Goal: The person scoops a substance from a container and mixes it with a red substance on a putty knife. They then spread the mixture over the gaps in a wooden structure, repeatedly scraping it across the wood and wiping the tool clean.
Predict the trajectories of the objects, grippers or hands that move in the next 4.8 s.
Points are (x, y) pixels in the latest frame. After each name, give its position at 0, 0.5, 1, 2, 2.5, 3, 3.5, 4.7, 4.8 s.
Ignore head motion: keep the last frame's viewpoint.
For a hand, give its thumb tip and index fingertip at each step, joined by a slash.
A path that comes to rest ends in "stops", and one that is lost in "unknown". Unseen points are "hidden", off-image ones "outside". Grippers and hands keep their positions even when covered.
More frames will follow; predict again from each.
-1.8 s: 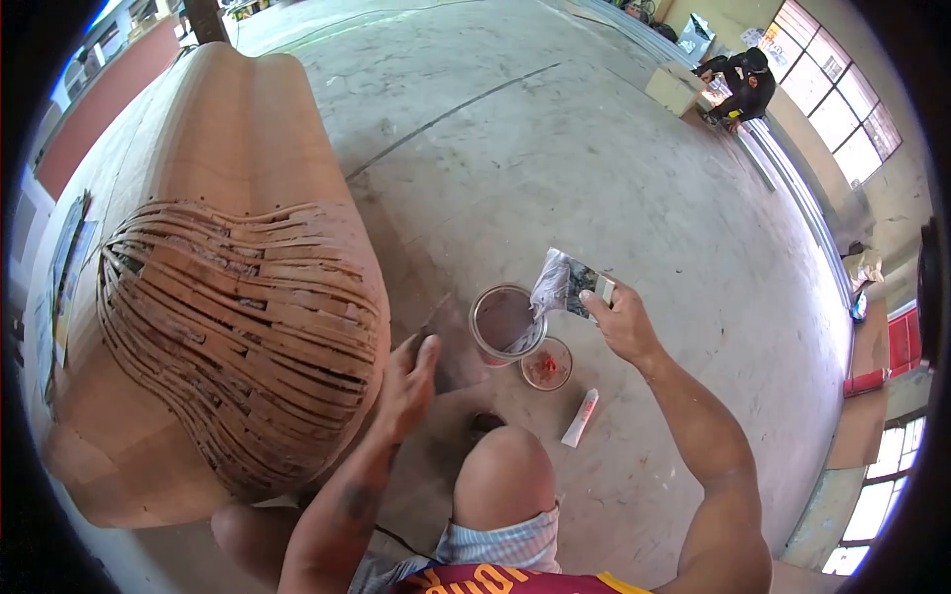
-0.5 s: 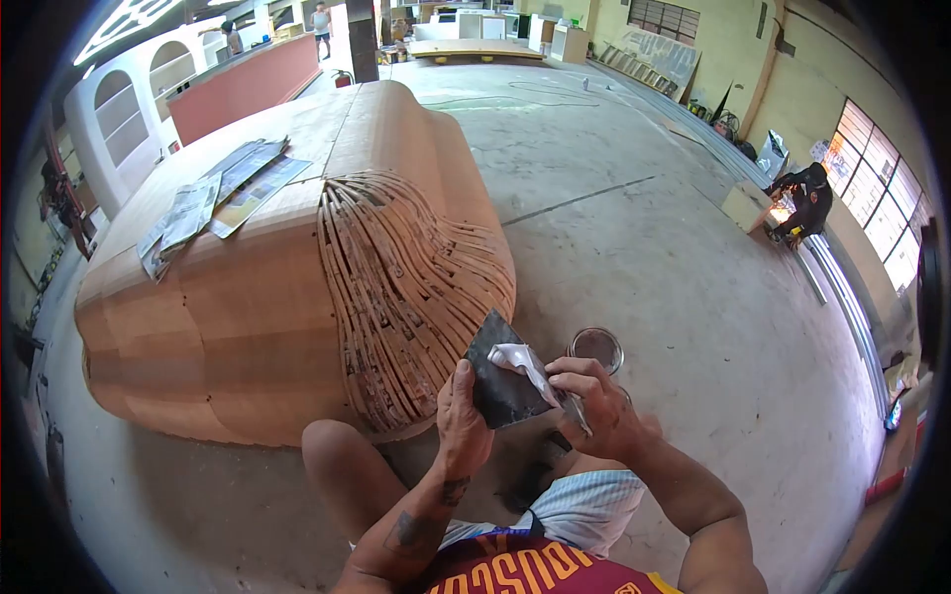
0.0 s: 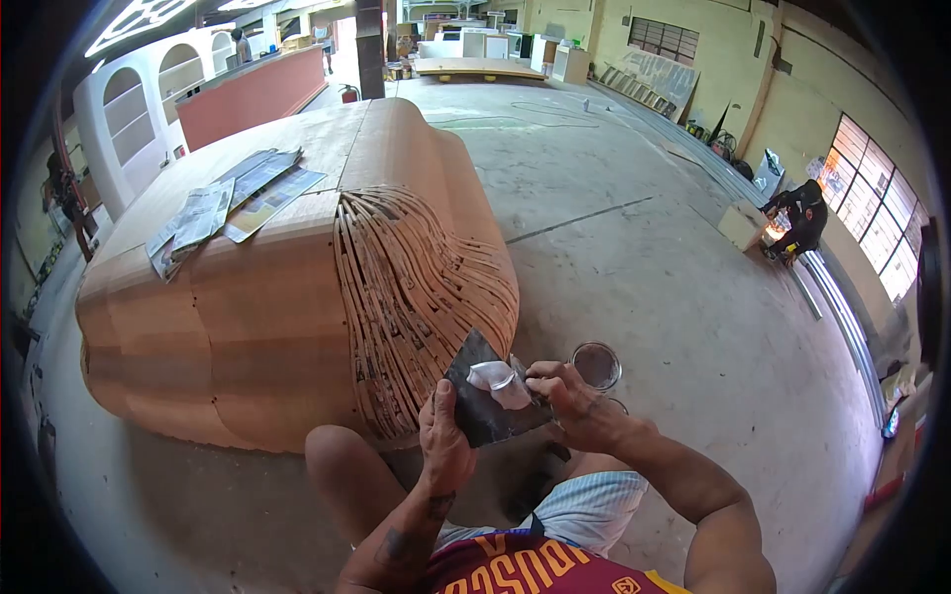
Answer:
wide metal scraper blade: (487, 395) (497, 394) (508, 382) (517, 398) (485, 385) (512, 385) (529, 403) (490, 375) (485, 374)
putty knife with wooden grip: (532, 385) (588, 371) (581, 385) (556, 409) (590, 390) (574, 414) (568, 423) (584, 374) (575, 385)
left hand: (441, 382)/(471, 374) (451, 379)/(480, 368) (460, 367)/(490, 361) (484, 385)/(502, 395) (451, 373)/(477, 372) (476, 367)/(493, 380) (503, 384)/(508, 402) (447, 365)/(478, 351) (442, 363)/(472, 349)
right hand: (549, 415)/(534, 384) (584, 401)/(588, 366) (567, 425)/(568, 412) (562, 433)/(553, 399) (602, 379)/(593, 368) (559, 410)/(536, 411) (547, 408)/(534, 413) (573, 403)/(594, 371) (567, 410)/(585, 384)

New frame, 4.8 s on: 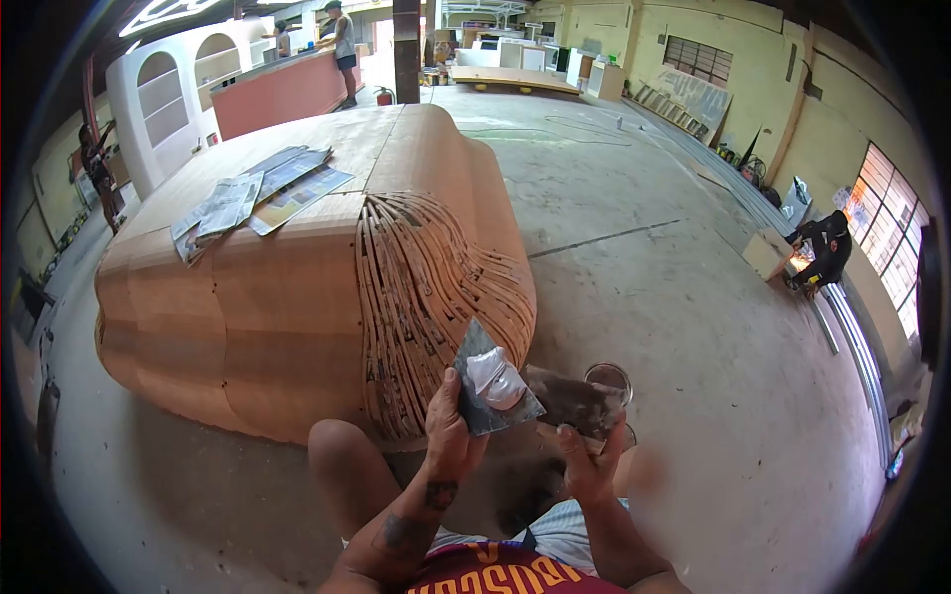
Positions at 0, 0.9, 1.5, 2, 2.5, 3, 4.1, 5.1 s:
wide metal scraper blade: (489, 386) (492, 405) (521, 391) (526, 377) (516, 378) (521, 378) (508, 393) (490, 396)
putty knife with wooden grip: (576, 405) (551, 412) (705, 376) (634, 448) (633, 439) (629, 444) (571, 415) (544, 432)
left hand: (448, 371)/(479, 360) (459, 390)/(482, 394) (491, 371)/(510, 373) (511, 354)/(518, 356) (503, 355)/(505, 357) (505, 356)/(511, 360) (461, 375)/(496, 370) (461, 393)/(469, 417)
right hand: (566, 429)/(587, 405) (552, 432)/(551, 411) (704, 384)/(700, 383) (640, 454)/(635, 447) (637, 446)/(627, 442) (636, 451)/(629, 449) (570, 441)/(575, 410) (563, 432)/(549, 411)

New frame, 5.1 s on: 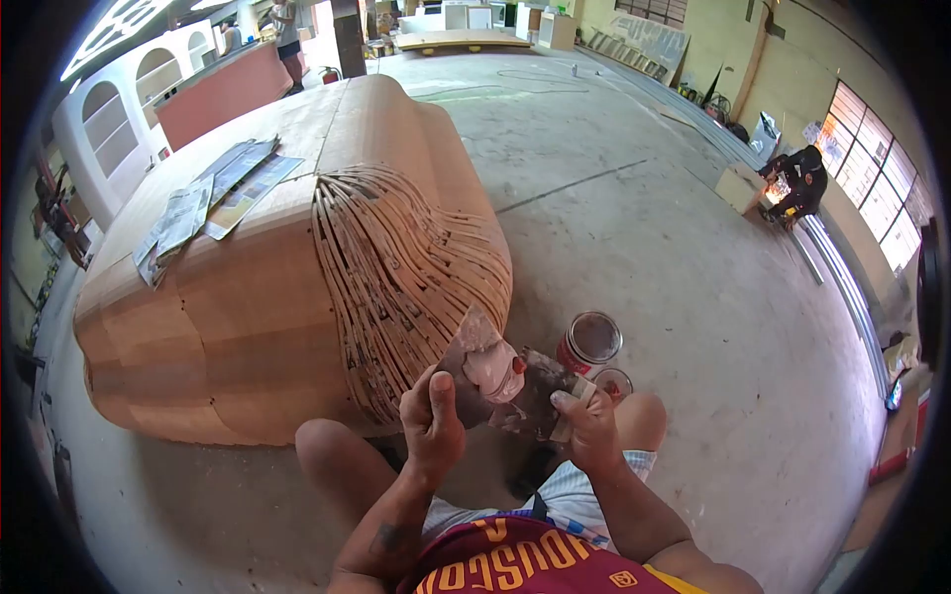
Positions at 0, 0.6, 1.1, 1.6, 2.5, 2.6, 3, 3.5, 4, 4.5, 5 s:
wide metal scraper blade: (474, 371) (484, 411) (483, 396) (446, 378) (465, 382) (459, 375) (436, 363) (427, 357) (443, 373) (460, 380) (453, 365)
putty knife with wooden grip: (538, 399) (550, 397) (543, 412) (572, 390) (502, 375) (509, 377) (521, 378) (487, 355) (469, 386) (492, 382) (510, 354)
left hand: (441, 374)/(455, 397) (440, 399)/(470, 397) (433, 380)/(466, 374) (400, 376)/(429, 360) (423, 375)/(460, 363) (412, 370)/(446, 355) (389, 361)/(421, 348) (393, 358)/(417, 342) (416, 368)/(441, 363) (435, 372)/(456, 370) (411, 367)/(435, 355)
right hand: (558, 396)/(540, 376) (561, 406)/(550, 386) (533, 435)/(532, 389) (577, 407)/(572, 382) (527, 399)/(511, 365) (519, 400)/(502, 362) (539, 402)/(520, 374) (518, 372)/(483, 343) (499, 393)/(469, 377) (515, 401)/(493, 390) (530, 368)/(503, 337)

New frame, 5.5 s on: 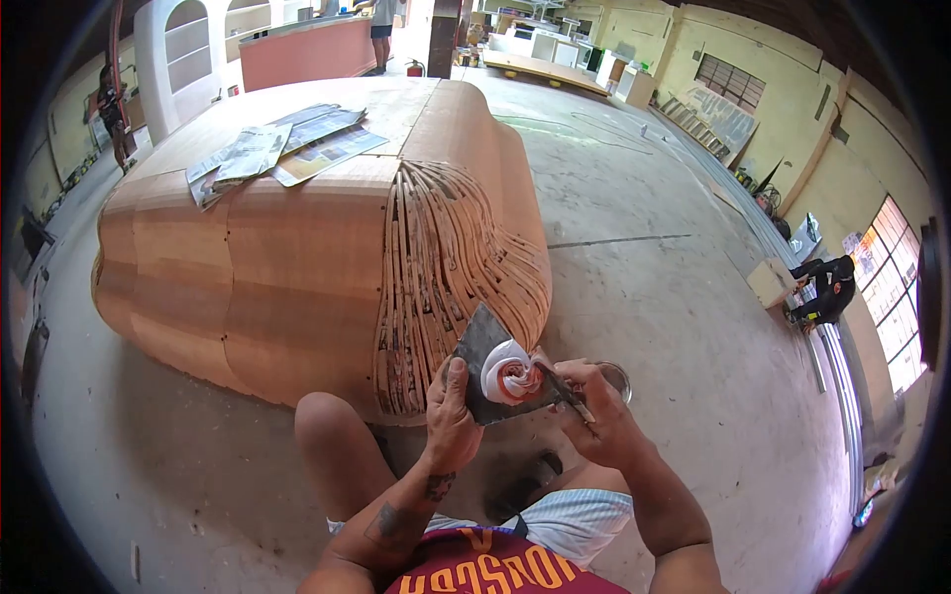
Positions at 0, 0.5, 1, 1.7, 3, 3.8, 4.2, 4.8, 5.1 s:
wide metal scraper blade: (495, 368) (488, 356) (525, 366) (513, 372) (483, 363) (517, 400) (501, 368) (491, 367) (483, 371)
putty knife with wooden grip: (566, 394) (608, 402) (564, 417) (548, 405) (607, 392) (596, 368) (559, 383) (519, 394) (512, 380)
left hand: (455, 361)/(478, 354) (450, 352)/(472, 344) (506, 374)/(510, 366) (499, 387)/(500, 369) (443, 355)/(470, 350) (480, 388)/(500, 382) (456, 351)/(485, 347) (466, 357)/(489, 362) (462, 363)/(482, 374)
right hand: (563, 411)/(559, 373) (615, 409)/(612, 387) (578, 422)/(573, 407) (555, 402)/(547, 382) (613, 400)/(609, 382) (593, 386)/(598, 354) (551, 404)/(550, 363) (542, 409)/(521, 379) (532, 402)/(512, 376)

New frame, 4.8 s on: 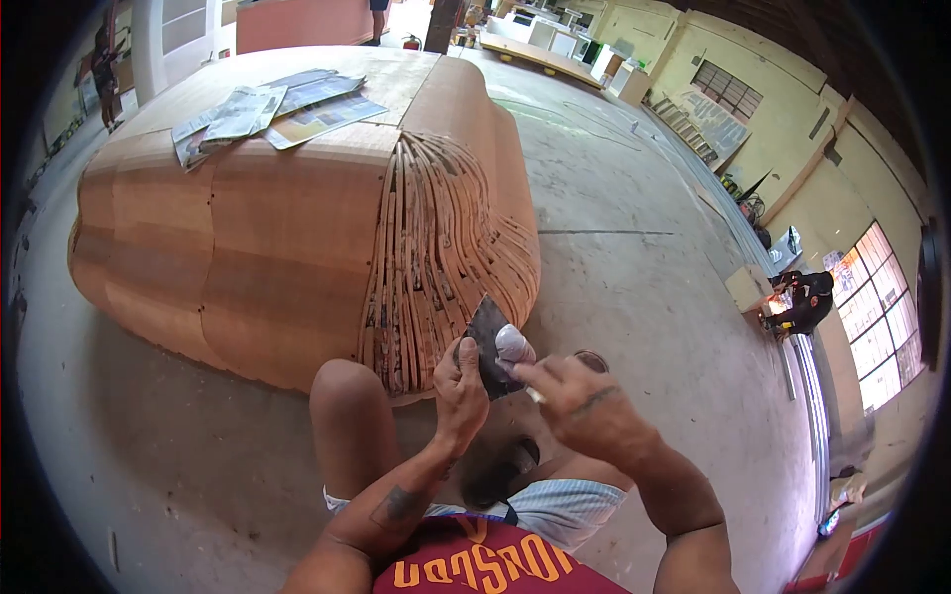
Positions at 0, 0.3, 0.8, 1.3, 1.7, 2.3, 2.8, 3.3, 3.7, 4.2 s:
wide metal scraper blade: (492, 350) (483, 354) (489, 370) (496, 359) (491, 360) (490, 348) (534, 359) (519, 378) (506, 347) (541, 353)
putty knife with wooden grip: (525, 380) (518, 366) (532, 355) (558, 352) (563, 366) (611, 388) (570, 388) (562, 387) (577, 396) (584, 392)
left hand: (468, 339)/(489, 345) (462, 345)/(480, 357) (464, 357)/(485, 367) (450, 346)/(479, 340) (444, 350)/(473, 340) (452, 341)/(476, 340) (523, 383)/(524, 373) (481, 358)/(511, 358) (464, 333)/(491, 329) (516, 357)/(515, 377)
right hand: (547, 396)/(528, 364) (538, 389)/(519, 362) (549, 378)/(533, 362) (573, 371)/(562, 336) (560, 390)/(562, 349) (609, 396)/(603, 378) (575, 389)/(563, 376) (575, 407)/(578, 379) (582, 403)/(579, 382) (595, 389)/(583, 375)

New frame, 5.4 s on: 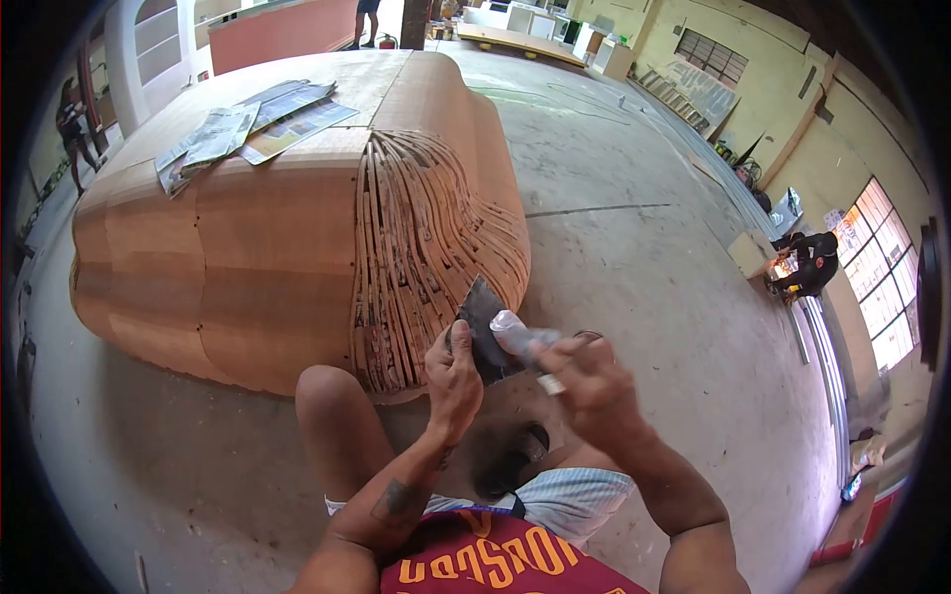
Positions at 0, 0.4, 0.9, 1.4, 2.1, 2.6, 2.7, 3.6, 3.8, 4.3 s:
wide metal scraper blade: (484, 331) (486, 347) (474, 337) (466, 337) (438, 317) (433, 312) (445, 317) (479, 347) (477, 342) (457, 323)
putty knife with wooden grip: (535, 352) (518, 359) (544, 331) (534, 361) (567, 363) (529, 366) (528, 370) (523, 357) (538, 364) (576, 364)
left hand: (459, 324)/(484, 329) (458, 339)/(482, 349) (427, 329)/(459, 319) (416, 328)/(447, 316) (393, 309)/(425, 305) (389, 310)/(417, 314) (401, 314)/(424, 317) (436, 333)/(468, 326) (430, 330)/(462, 321) (419, 318)/(450, 309)
right hand: (564, 377)/(546, 347) (531, 376)/(511, 348) (554, 352)/(547, 313) (528, 377)/(523, 338) (587, 367)/(577, 341) (543, 367)/(534, 351) (544, 368)/(534, 354) (541, 374)/(541, 342) (533, 371)/(530, 334) (582, 373)/(575, 362)

